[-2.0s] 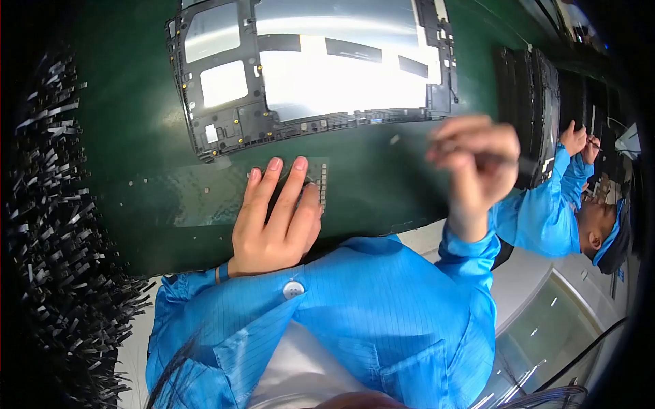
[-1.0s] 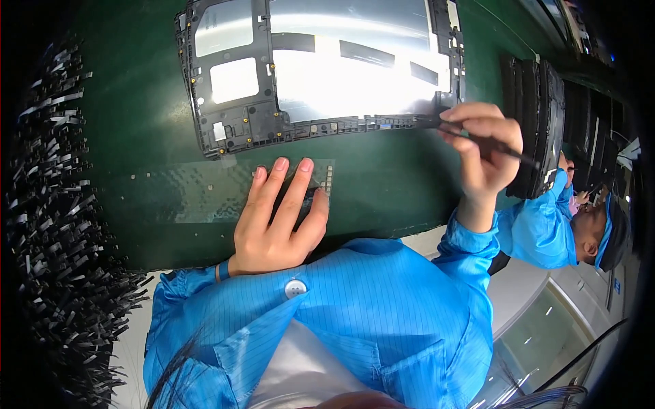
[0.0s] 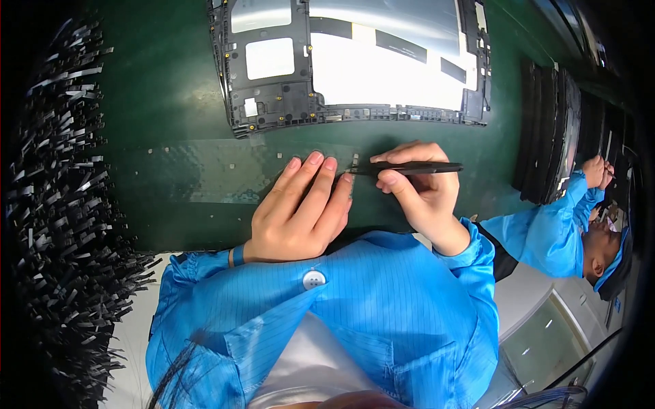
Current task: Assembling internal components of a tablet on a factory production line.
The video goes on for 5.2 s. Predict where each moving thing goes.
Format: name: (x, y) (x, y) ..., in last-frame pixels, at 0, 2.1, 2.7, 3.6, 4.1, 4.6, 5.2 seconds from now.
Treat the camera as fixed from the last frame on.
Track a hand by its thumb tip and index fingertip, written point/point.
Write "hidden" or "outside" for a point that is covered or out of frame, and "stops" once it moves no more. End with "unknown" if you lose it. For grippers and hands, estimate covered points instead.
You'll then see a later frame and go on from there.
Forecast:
black tweezers: (411, 168) (412, 175) (400, 239) outside outside outside (459, 33)
small stack of tablet frames: (353, 51) (353, 51) (353, 51) (353, 51) (353, 51) (362, 53) outside
left hand: (339, 197)/(345, 178) (343, 200)/(343, 184) (338, 192)/(338, 185) (343, 201)/(342, 192) (344, 199)/(344, 190) (350, 202)/(347, 185) (348, 202)/(348, 186)
right hand: (379, 176)/(389, 157) (384, 183)/(395, 164) (373, 221)/(379, 208) outside outside (410, 22)/outside unknown

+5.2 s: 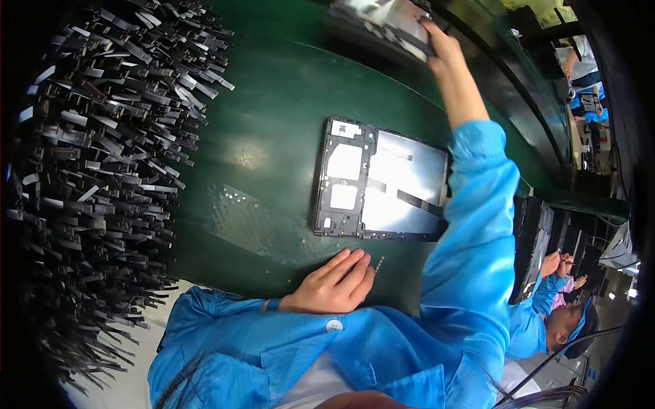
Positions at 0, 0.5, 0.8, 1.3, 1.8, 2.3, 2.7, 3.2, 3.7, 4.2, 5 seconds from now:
black tweezers: (464, 181) (474, 223) (427, 267) (416, 264) (401, 308) (427, 229) (426, 229) (421, 275) (413, 275) (436, 244) (432, 269)
right hand: (430, 23)/(429, 29) (479, 217)/(451, 195) (409, 270)/(416, 258) (396, 269)/(403, 256) (380, 292)/(394, 286) (406, 235)/(414, 223) (400, 235)/(411, 221) (393, 272)/(403, 262) (390, 279)/(401, 269) (411, 249)/(425, 237) (399, 273)/(416, 258)

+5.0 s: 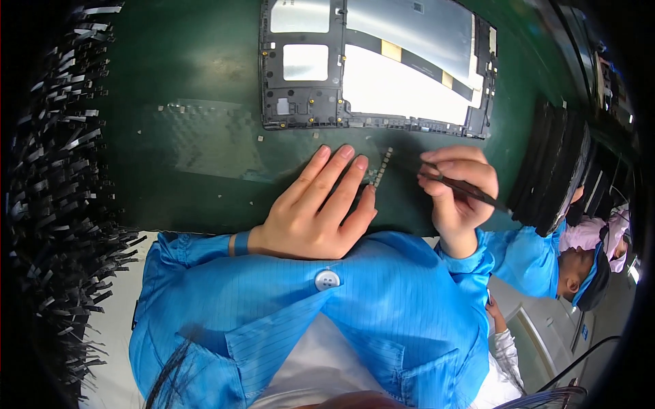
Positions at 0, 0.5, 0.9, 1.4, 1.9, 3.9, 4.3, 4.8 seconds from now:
black tweezers: (458, 185) (431, 198) (472, 202) (504, 141) (499, 161) (518, 148) (505, 146) (427, 208)
left hand: (366, 207)/(370, 189) (364, 206)/(366, 188) (364, 205)/(359, 194) (364, 206)/(359, 194) (366, 205)/(361, 193) (367, 207)/(338, 209) (358, 210)/(333, 212) (359, 214)/(351, 202)
right hand: (410, 187)/(435, 167) (392, 200)/(407, 187) (451, 196)/(462, 188) (480, 138)/(492, 129) (462, 154)/(482, 139) (497, 145)/(505, 136) (487, 152)/(500, 139) (390, 212)/(405, 196)

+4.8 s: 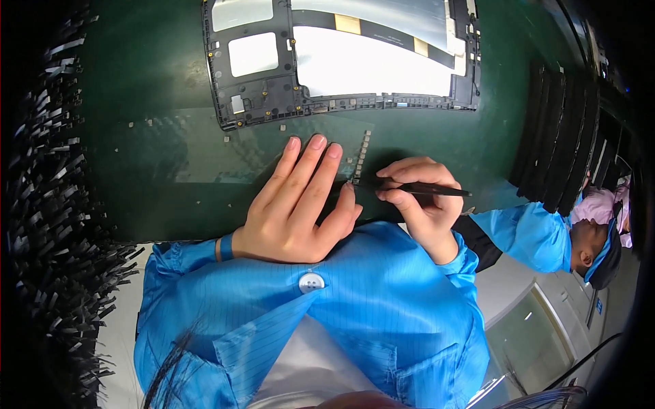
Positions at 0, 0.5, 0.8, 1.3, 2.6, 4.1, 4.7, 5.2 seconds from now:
black tweezers: (422, 188) (397, 248) (509, 111) outside outside hidden hidden hidden
tall stack of tablet frames: (553, 138) (553, 138) (553, 138) (553, 138) (553, 138) (531, 121) (505, 33) outside
left hand: (351, 202)/(340, 191) (342, 189)/(333, 187) (343, 189)/(334, 184) (347, 189)/(340, 185) (347, 189)/(345, 177) (322, 179)/(327, 163) (330, 178)/(339, 163) (333, 177)/(336, 163)
right hand: (383, 196)/(396, 178) (369, 224)/(375, 210) (481, 107)/(482, 90) outside (387, 20)/outside (573, 154)/(567, 146) (553, 26)/(534, 20) unknown

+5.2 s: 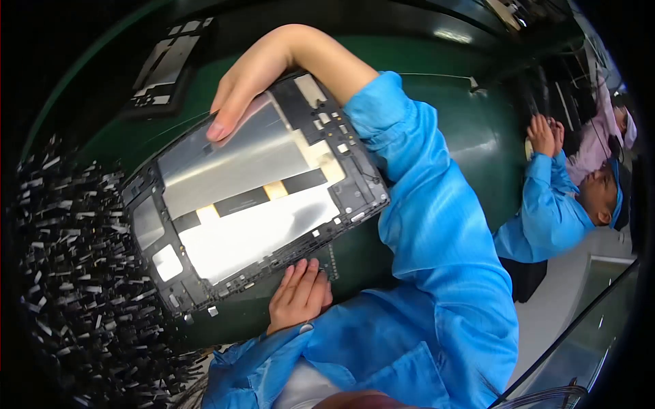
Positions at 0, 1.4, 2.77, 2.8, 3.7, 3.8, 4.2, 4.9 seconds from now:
black tweezers: hidden (468, 240) (404, 286) (382, 279) (307, 291) (363, 289) (375, 235) (377, 259)
tall stack of tablet frames: (256, 189) (264, 200) stops
left hand: (324, 283)/(323, 274) (330, 285)/(327, 264) (341, 286)/(328, 259) (341, 286)/(328, 259) (339, 289)/(328, 264) (339, 288)/(327, 263) (339, 285)/(328, 263) (333, 282)/(328, 265)
right hand: (217, 140)/(245, 143) (490, 239)/(454, 229) (365, 304)/(375, 271) (351, 296)/(356, 262) (297, 311)/(303, 272) (342, 306)/(355, 271) (360, 242)/(365, 232) (356, 268)/(367, 255)

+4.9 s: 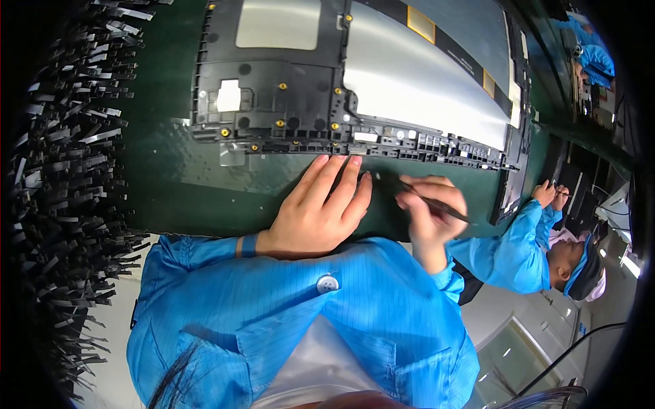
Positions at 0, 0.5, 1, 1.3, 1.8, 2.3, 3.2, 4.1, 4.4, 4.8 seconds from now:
black tweezers: (430, 201) (523, 161) (522, 195) (464, 203) (419, 181) (524, 237) (528, 214) (425, 236) (548, 181) (553, 173)
tiny gray adhesive pad: (378, 176) (414, 144) (386, 140) (375, 139) (363, 138) stops
tiny gray adhesive pad: hidden hidden hidden hidden hidden hidden hidden (379, 183) (502, 160) (496, 155)
right hand: (401, 199)/(422, 192) (509, 160)/(512, 122) (452, 202)/(499, 159) (430, 204)/(457, 192) (391, 182)/(401, 172) (501, 245)/(525, 224) (495, 217)/(532, 195) (391, 216)/(411, 209) (549, 191)/(551, 168) (545, 177)/(551, 157)

